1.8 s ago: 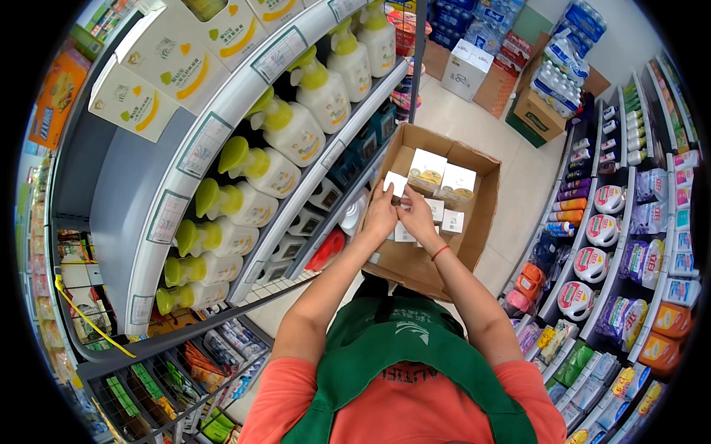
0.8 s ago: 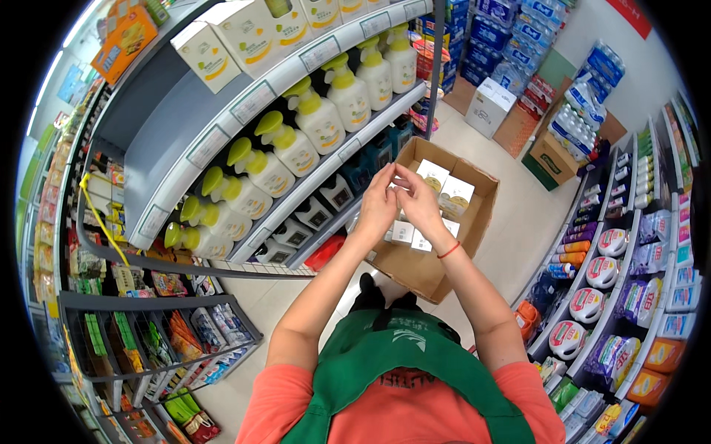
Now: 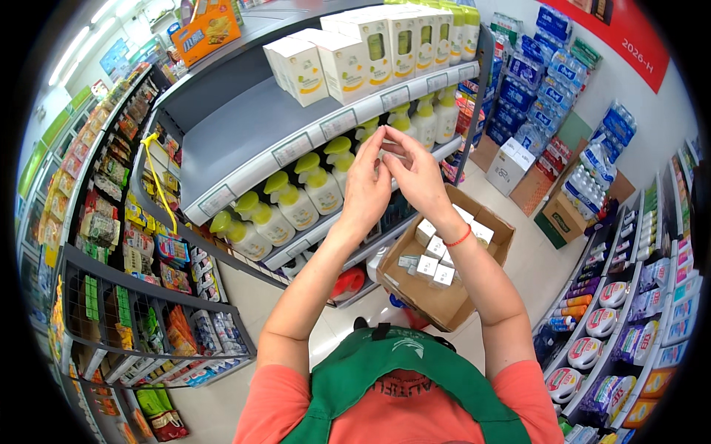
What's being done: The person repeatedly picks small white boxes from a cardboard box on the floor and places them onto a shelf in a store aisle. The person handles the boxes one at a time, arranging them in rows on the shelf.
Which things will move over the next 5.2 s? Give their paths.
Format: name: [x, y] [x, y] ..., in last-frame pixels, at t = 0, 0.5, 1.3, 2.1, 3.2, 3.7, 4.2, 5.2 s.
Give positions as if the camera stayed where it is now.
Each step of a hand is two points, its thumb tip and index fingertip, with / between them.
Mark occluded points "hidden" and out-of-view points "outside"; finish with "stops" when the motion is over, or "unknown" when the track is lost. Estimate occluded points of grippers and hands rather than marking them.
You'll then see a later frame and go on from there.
small white product box: [344, 67] [344, 67] [347, 64] [347, 57] [436, 225] [423, 240] [416, 242] [415, 241]
left hand: [381, 161]/[383, 128] [337, 102]/[331, 69] [345, 89]/[333, 56] [353, 92]/[324, 44] [418, 234]/[427, 211] [406, 251]/[415, 232] [405, 257]/[406, 237] [411, 241]/[415, 221]
right hand: [386, 155]/[384, 128] [346, 97]/[353, 68] [357, 73]/[375, 48] [358, 64]/[375, 40] [435, 235]/[449, 221] [421, 255]/[432, 238] [414, 262]/[422, 245] [417, 237]/[421, 218]

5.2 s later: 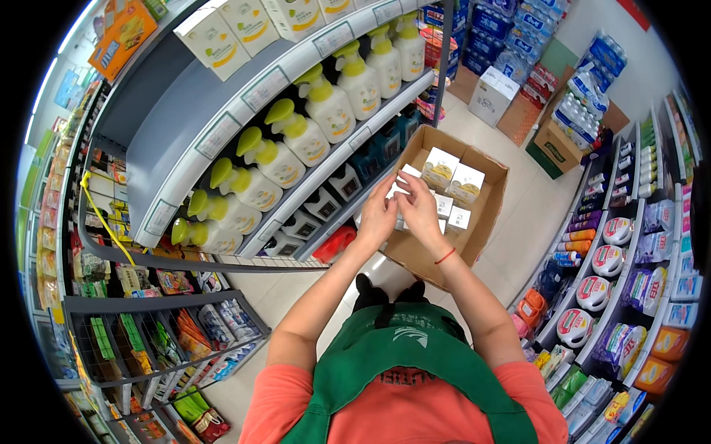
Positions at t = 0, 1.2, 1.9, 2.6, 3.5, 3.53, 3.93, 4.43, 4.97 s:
small white product box: [213, 44] [213, 44] [219, 36] [193, 38] [379, 147] [385, 155] [394, 207] [393, 215] [387, 212]
left hand: [392, 198]/[393, 175] [240, 81]/[225, 39] [230, 57]/[203, 34] [211, 65]/[178, 37] [373, 179]/[365, 128] [377, 187]/[370, 137] [383, 221]/[384, 193] [380, 230]/[382, 208] [380, 228]/[381, 209]
right hand: [397, 193]/[399, 171] [246, 66]/[250, 30] [235, 40]/[250, 14] [215, 37]/outside [397, 154]/[410, 132] [400, 165]/[412, 144] [401, 219]/[411, 207] [394, 233]/[401, 222] [386, 240]/[397, 222]

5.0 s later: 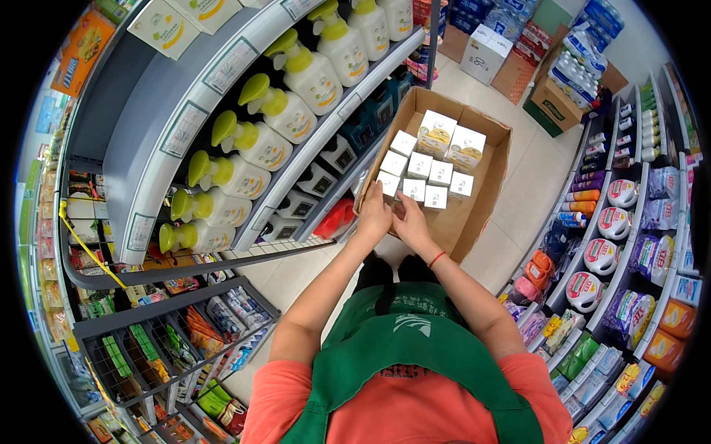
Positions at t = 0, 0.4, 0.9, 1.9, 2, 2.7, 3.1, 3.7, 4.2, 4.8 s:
small white product box: [387, 184] [395, 198] stops
open brown cardboard box: [438, 174] [438, 174] [448, 174] [455, 175] [455, 175] [460, 175] [457, 176] stops
left hand: [380, 201]/[379, 180] [366, 192]/[364, 168] [374, 194]/[379, 175] [380, 205]/[381, 182] [381, 206]/[381, 182] [392, 207]/[393, 181] [390, 206]/[389, 181] [396, 213]/[389, 184] [394, 199]/[393, 188] [383, 189]/[388, 190]
right hand: [388, 213]/[398, 192] [379, 221]/[394, 197] [392, 236]/[399, 206] [395, 240]/[401, 215] [394, 240]/[401, 215] [395, 236]/[409, 212] [391, 235]/[403, 215] [398, 240]/[405, 214] [401, 242]/[410, 220] [432, 223]/[437, 211]

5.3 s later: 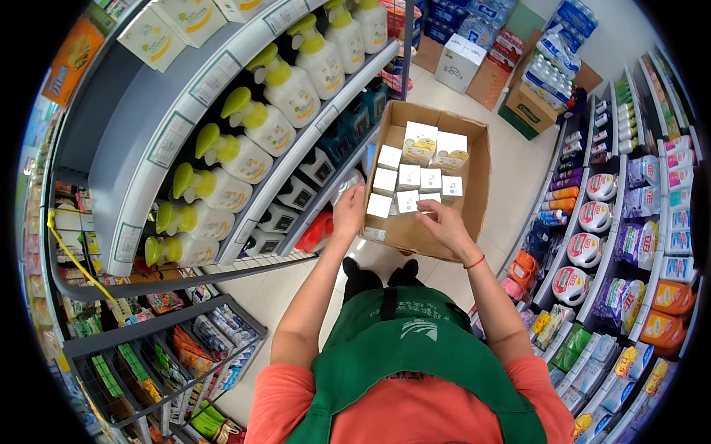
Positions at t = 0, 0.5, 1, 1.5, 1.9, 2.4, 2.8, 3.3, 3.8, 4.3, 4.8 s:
small white product box: [191, 16] [191, 16] [191, 16] [191, 16] [187, 7] [184, 7] [175, 11] [157, 20] [246, 16] [405, 155] [409, 216]
left hand: [360, 188]/[362, 185] [366, 173]/[364, 156] [282, 112]/[266, 78] [180, 37]/[166, 20] [179, 20]/[172, 10] [172, 18]/[177, 9] [168, 17]/[170, 9] [165, 24]/[156, 11] [270, 55]/[236, 11] [396, 177]/[386, 137] [393, 226]/[393, 206]
right hand: [419, 216]/[419, 205] [383, 179]/[378, 165] [287, 110]/[274, 87] [193, 32]/outside [189, 24]/outside [186, 25]/outside [187, 12]/outside [182, 11]/outside [295, 17]/outside [423, 168]/[432, 138] [415, 229]/[420, 209]

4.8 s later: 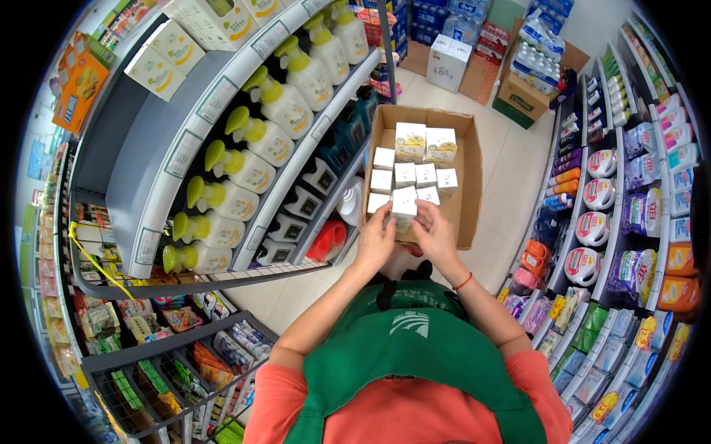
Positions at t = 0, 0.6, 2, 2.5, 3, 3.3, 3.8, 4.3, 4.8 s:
small white product box: [404, 209] [408, 218] [458, 209] stops
left hand: [392, 220]/[390, 202] [400, 229]/[396, 213] [443, 219]/[444, 206] [406, 195]/[404, 172] [312, 163]/[302, 130] [237, 132]/[222, 100] [163, 92]/[148, 77] [167, 77]/[147, 75] [162, 83]/[143, 75]
right hand: [413, 220]/[416, 202] [413, 231]/[414, 218] [451, 218]/[455, 202] [412, 191]/[411, 170] [309, 160]/[301, 127] [235, 129]/[224, 99] [171, 75]/[172, 54] [169, 64]/[175, 43] [160, 68]/[162, 51]

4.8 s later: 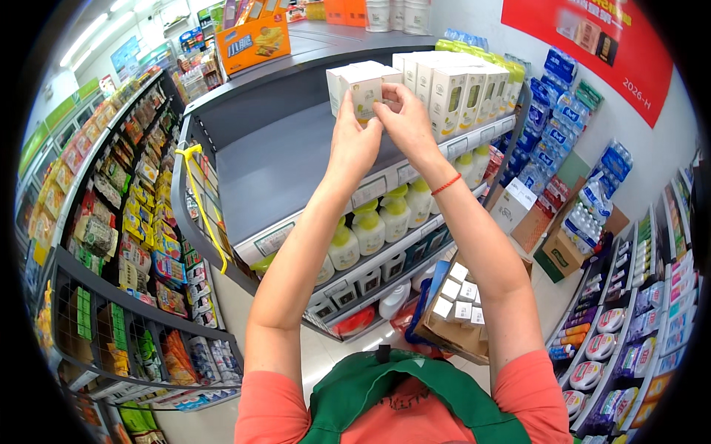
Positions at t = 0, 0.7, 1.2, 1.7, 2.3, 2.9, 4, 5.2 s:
small white product box: [364, 95] [468, 147] [532, 237] [533, 289] [517, 301] [493, 328] [480, 335] hidden
left hand: [373, 117]/[348, 92] [466, 194]/[449, 137] [519, 265]/[525, 226] [516, 302]/[522, 276] [500, 311]/[504, 290] [472, 338]/[483, 322] [467, 346]/[471, 333] [450, 260]/[451, 229]
right hand: [374, 103]/[377, 89] [474, 164]/[483, 143] [538, 248]/[545, 236] [536, 298]/[547, 281] [520, 310]/[530, 293] [494, 338]/[502, 326] [480, 346]/[486, 339] [459, 252]/[458, 233]

